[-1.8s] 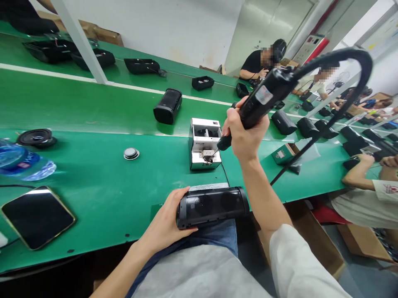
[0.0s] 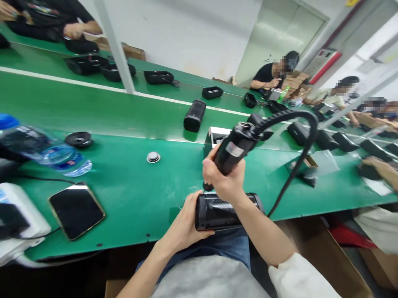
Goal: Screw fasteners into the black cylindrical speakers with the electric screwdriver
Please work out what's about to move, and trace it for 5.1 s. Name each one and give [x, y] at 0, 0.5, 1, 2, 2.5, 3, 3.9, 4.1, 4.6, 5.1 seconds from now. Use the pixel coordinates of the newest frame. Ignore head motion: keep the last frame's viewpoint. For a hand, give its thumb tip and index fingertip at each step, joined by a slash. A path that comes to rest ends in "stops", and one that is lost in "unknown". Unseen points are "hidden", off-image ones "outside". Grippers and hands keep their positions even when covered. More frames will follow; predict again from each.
black corded electric screwdriver: [229, 154] [306, 117] [268, 120] [285, 137] [259, 152] [265, 139] [273, 120] [291, 121] [326, 151] [299, 162]
right hand: [192, 165]/[207, 164] [270, 115]/[277, 121] [245, 121]/[252, 122] [261, 134]/[271, 127] [222, 161]/[229, 159] unknown

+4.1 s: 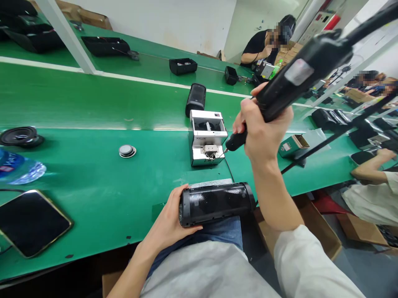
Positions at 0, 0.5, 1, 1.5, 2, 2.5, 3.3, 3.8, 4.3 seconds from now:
black corded electric screwdriver: [281, 93] [326, 131] [289, 146] [289, 144] [277, 98] [261, 94] [320, 143] [299, 142] [283, 130]
right hand: [242, 101]/[253, 97] [295, 123]/[313, 113] [255, 150]/[269, 146] [254, 151]/[267, 146] [238, 100]/[248, 98] [230, 100]/[240, 98] [278, 146]/[293, 140] [277, 148]/[292, 136] [278, 103]/[296, 115]

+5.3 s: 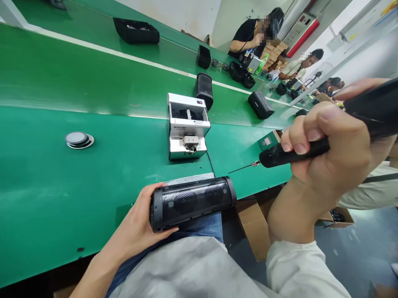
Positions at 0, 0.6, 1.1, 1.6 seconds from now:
black corded electric screwdriver: [342, 126] [282, 147] [270, 147] [304, 104]
right hand: [315, 110]/[341, 97] [256, 145]/[273, 139] [255, 145]/[271, 138] [277, 74]/[302, 85]

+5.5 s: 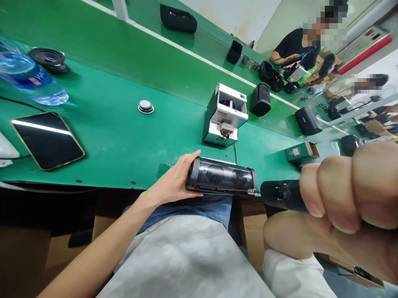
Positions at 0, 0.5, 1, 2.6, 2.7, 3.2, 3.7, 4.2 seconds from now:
black corded electric screwdriver: hidden hidden [392, 108] [366, 208] [355, 211] [348, 177] [344, 154] [322, 63]

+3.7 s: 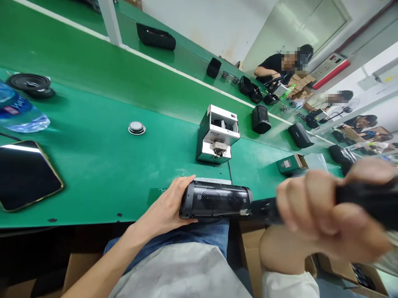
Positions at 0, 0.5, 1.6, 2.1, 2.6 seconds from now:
black corded electric screwdriver: [336, 204] [302, 98] outside hidden hidden
right hand: [324, 199]/[351, 182] [273, 90]/[284, 94] [343, 256]/outside unknown

